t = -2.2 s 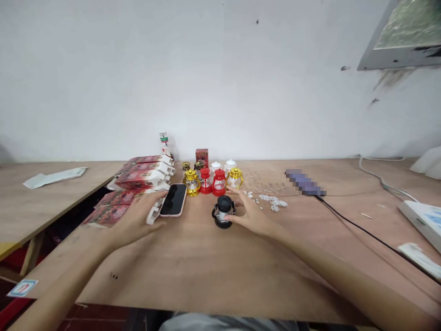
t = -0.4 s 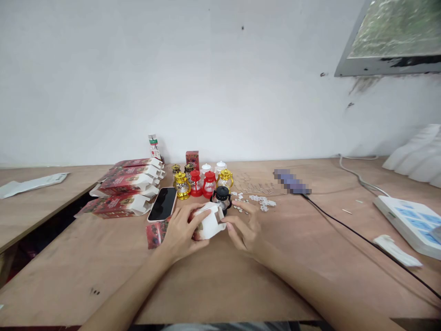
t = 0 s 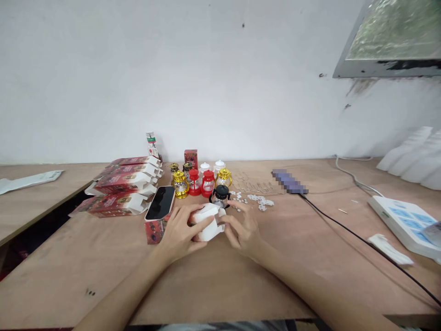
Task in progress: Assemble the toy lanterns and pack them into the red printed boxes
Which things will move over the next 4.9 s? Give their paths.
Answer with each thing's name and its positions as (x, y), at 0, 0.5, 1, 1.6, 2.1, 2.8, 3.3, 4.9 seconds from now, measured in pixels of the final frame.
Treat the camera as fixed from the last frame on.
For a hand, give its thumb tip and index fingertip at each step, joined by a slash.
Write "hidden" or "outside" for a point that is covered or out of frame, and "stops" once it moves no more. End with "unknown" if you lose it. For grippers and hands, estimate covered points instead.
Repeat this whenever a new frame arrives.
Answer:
red printed box: (185, 227) (190, 222) (186, 226) (181, 226) (182, 228) (188, 229) (196, 223) (204, 217)
left hand: (202, 230)/(214, 216) (204, 230)/(211, 218) (206, 231)/(212, 212) (204, 229)/(208, 218) (206, 232)/(211, 223) (208, 236)/(214, 223) (213, 280)/(217, 238) (206, 226)/(192, 197)
right hand: (229, 221)/(220, 220) (222, 222)/(214, 211) (220, 218)/(220, 211) (220, 222)/(215, 217) (214, 232)/(215, 221) (212, 242)/(208, 215) (218, 250)/(203, 222) (223, 180)/(222, 157)

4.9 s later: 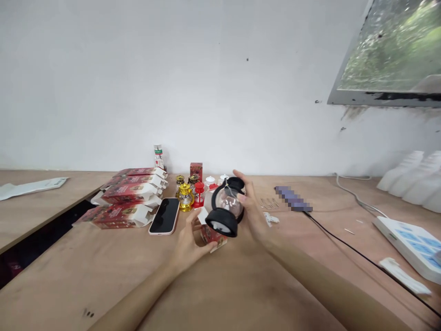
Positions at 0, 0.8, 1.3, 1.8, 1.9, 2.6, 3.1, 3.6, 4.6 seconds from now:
red printed box: (211, 232) (213, 228) (212, 229) (220, 238) (219, 239) (215, 237) (228, 172) (213, 163) (210, 170)
black toy lantern: (226, 206) (216, 203) (216, 214) hidden hidden hidden hidden hidden hidden
left hand: (212, 241)/(199, 210) (212, 240)/(198, 210) (211, 242)/(199, 209) (214, 251)/(212, 219) (214, 252)/(210, 220) (218, 249)/(212, 221) (221, 265)/(219, 234) (222, 264)/(220, 234) (237, 245)/(234, 222)
right hand: (234, 195)/(232, 172) (213, 213)/(208, 194) (218, 209)/(214, 209) (218, 222)/(210, 189) (221, 219)/(208, 194) (217, 217)/(204, 210) (234, 177)/(231, 147) (215, 163)/(211, 152) (230, 196)/(228, 186)

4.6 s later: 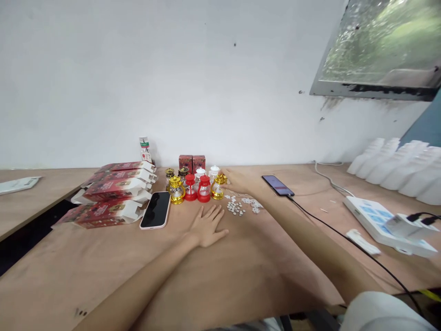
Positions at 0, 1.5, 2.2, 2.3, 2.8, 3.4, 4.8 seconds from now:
gold toy lantern: (218, 186) (200, 209) (205, 212) (207, 213) (211, 217) (216, 218) (215, 219)
left hand: (229, 232)/(226, 212) (204, 212)/(194, 202) (199, 218)/(198, 202) (199, 219)/(201, 203) (202, 225)/(207, 206) (206, 227)/(210, 207) (207, 228)/(211, 205)
right hand: (221, 187)/(219, 178) (224, 216)/(222, 203) (227, 213)/(224, 214) (227, 212)/(224, 215) (225, 222)/(219, 223) (224, 220)/(216, 219) (223, 218)/(219, 220)

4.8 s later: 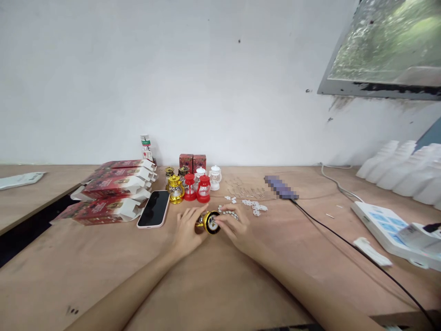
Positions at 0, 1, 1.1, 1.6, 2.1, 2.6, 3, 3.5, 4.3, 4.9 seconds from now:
white battery cover: hidden hidden hidden hidden hidden hidden hidden (234, 207) (221, 218) (219, 220)
right hand: (220, 219)/(216, 221) (225, 214)/(224, 215) (225, 214)/(224, 215) (222, 217)/(220, 218) (221, 222)/(214, 217) (246, 200)/(239, 194) (252, 204)/(245, 203) (230, 206)/(229, 204) (226, 221)/(219, 218) (225, 224)/(218, 223)

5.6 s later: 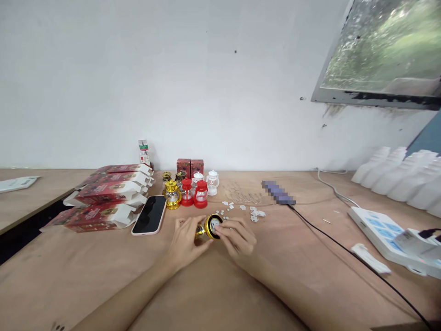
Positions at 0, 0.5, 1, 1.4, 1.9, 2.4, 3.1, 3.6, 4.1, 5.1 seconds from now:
gold toy lantern: (209, 227) (208, 228) (208, 228) (208, 230) (210, 235) (208, 227) (208, 229) (206, 235) (208, 237) (205, 230)
white battery cover: (216, 226) (216, 224) (216, 223) hidden hidden hidden hidden (213, 236) (214, 239) (209, 230)
left hand: (208, 239)/(207, 220) (208, 238)/(207, 219) (209, 241)/(204, 220) (210, 244)/(208, 223) (212, 246)/(211, 226) (205, 237)/(208, 219) (206, 239)/(208, 220) (200, 236)/(207, 222) (196, 242)/(211, 227) (198, 240)/(204, 221)
right hand: (222, 231)/(213, 230) (222, 230)/(212, 226) (224, 227)/(214, 224) (221, 226)/(221, 229) (222, 234)/(223, 227) (217, 236)/(222, 223) (217, 235)/(221, 228) (209, 250)/(210, 241) (222, 226)/(218, 226) (233, 210)/(231, 211)

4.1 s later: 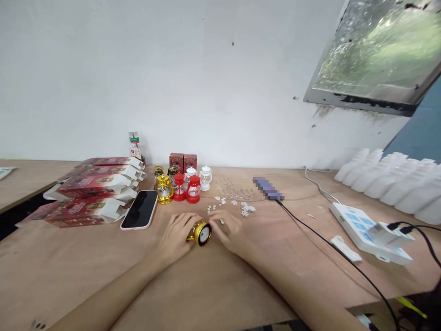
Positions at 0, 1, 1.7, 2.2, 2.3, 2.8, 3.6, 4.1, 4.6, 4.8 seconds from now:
gold toy lantern: (199, 233) (196, 226) (193, 222) (194, 223) (194, 224) (196, 228) (196, 222) (172, 208) (171, 205) (168, 204)
white battery cover: (205, 234) (200, 225) (200, 222) (201, 224) (202, 225) (202, 224) (201, 222) hidden hidden hidden
left hand: (187, 237)/(202, 223) (189, 235)/(196, 217) (184, 230)/(193, 211) (185, 232)/(195, 214) (185, 232)/(195, 215) (187, 232)/(198, 217) (188, 227)/(196, 212) (179, 203)/(168, 198) (174, 201)/(160, 201) (171, 200)/(157, 201)
right hand: (213, 221)/(209, 221) (224, 206)/(222, 207) (208, 219)/(204, 223) (209, 219)/(205, 223) (208, 220)/(204, 225) (207, 225)/(211, 223) (222, 179)/(228, 172) (204, 214)/(196, 202) (197, 236)/(188, 218) (188, 254)/(185, 224)

